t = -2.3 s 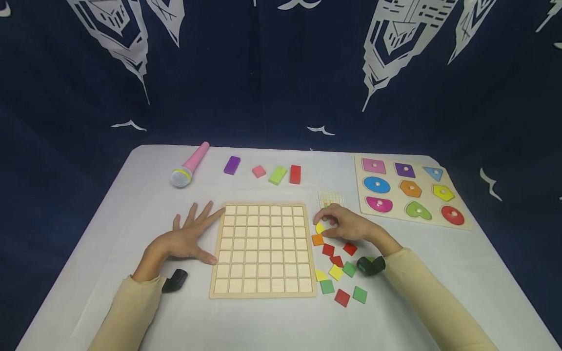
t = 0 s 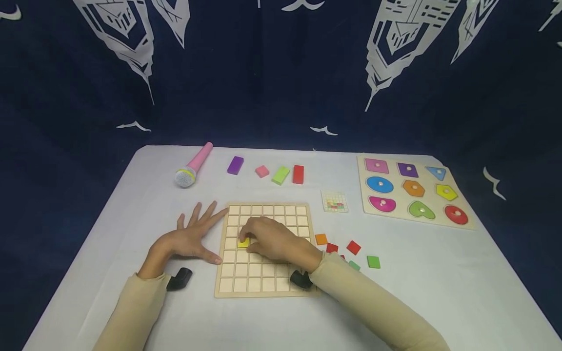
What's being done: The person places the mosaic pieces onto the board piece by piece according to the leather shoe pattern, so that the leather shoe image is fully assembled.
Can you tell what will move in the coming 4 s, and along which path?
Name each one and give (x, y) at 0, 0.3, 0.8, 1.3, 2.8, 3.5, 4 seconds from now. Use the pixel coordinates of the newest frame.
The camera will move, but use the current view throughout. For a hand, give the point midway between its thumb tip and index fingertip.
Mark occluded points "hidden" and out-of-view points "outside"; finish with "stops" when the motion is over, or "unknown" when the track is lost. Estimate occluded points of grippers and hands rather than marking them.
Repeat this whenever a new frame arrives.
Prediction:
yellow quarter-circle tile: (325, 275) (325, 275) (325, 275) (325, 275) (320, 264) (270, 241) (267, 244)
right hand: (251, 247) (254, 252) (264, 257) (305, 248) (325, 265) (279, 241) (275, 243)

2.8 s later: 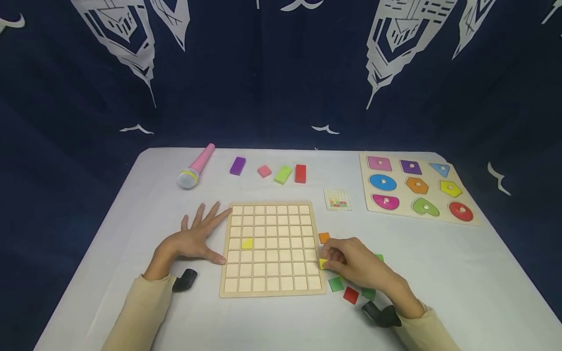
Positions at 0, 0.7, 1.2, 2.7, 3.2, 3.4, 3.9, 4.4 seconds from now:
yellow quarter-circle tile: (323, 263) (273, 241) stops
yellow square tile: hidden hidden hidden (344, 272) (344, 273) (343, 273) (345, 272) (304, 260)
right hand: (328, 265) (282, 240) (278, 243) (341, 273) (346, 276) (345, 276) (349, 275) (312, 260)

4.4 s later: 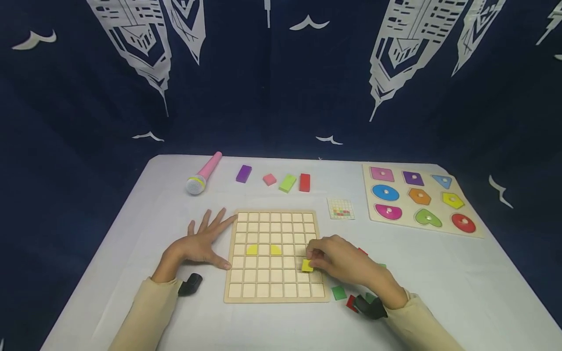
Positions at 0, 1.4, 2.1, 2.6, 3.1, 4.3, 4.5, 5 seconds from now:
yellow square tile: (307, 265) (263, 262) stops
orange square tile: (328, 245) (328, 245) (328, 245) (329, 246) (327, 245) (252, 262) stops
right hand: (315, 265) (275, 267) (316, 249) (332, 249) (332, 247) (257, 265) stops

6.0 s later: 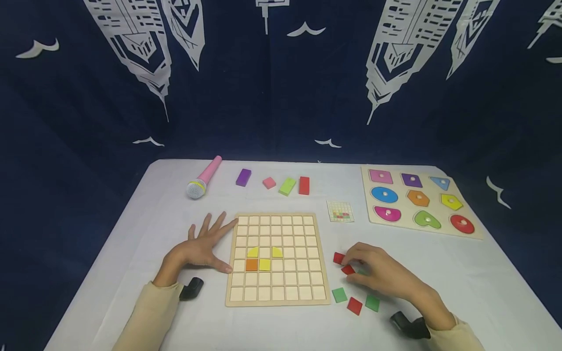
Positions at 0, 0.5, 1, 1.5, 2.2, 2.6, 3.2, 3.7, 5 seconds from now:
green square tile: (362, 272) (361, 277) (361, 278) (339, 273) (273, 270) (253, 281) stops
right hand: (349, 274) (360, 280) (363, 282) (343, 276) (279, 274) (259, 285) (256, 284) (257, 284) (319, 273)

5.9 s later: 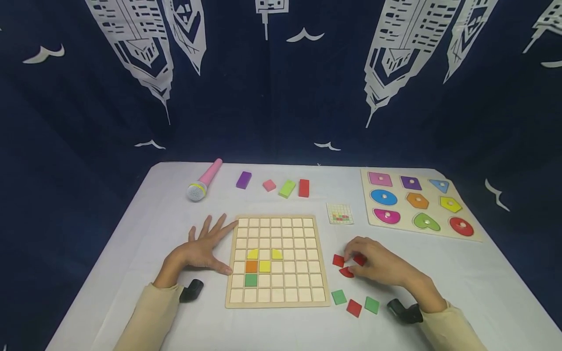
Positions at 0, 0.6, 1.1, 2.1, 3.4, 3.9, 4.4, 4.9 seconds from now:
red square tile: (338, 260) (337, 259) (299, 266) (264, 280) stops
red square tile: (359, 259) (359, 259) (359, 259) (359, 259) (359, 259) (359, 259) (345, 255) (306, 264)
right hand: (353, 267) (341, 263) (303, 271) (268, 283) (364, 263) (360, 262) (347, 259) (311, 271)

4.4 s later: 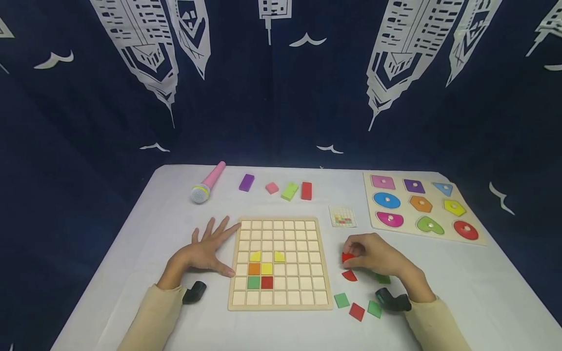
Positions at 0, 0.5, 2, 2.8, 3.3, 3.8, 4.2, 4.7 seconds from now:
red square tile: (348, 257) (309, 266) (279, 282) stops
lime green square tile: (383, 279) (383, 279) (383, 279) (383, 279) (383, 279) (376, 272) (353, 268) (299, 285)
right hand: (350, 261) (313, 273) (288, 291) (356, 276) (386, 275) (381, 274) (359, 272) (309, 288)

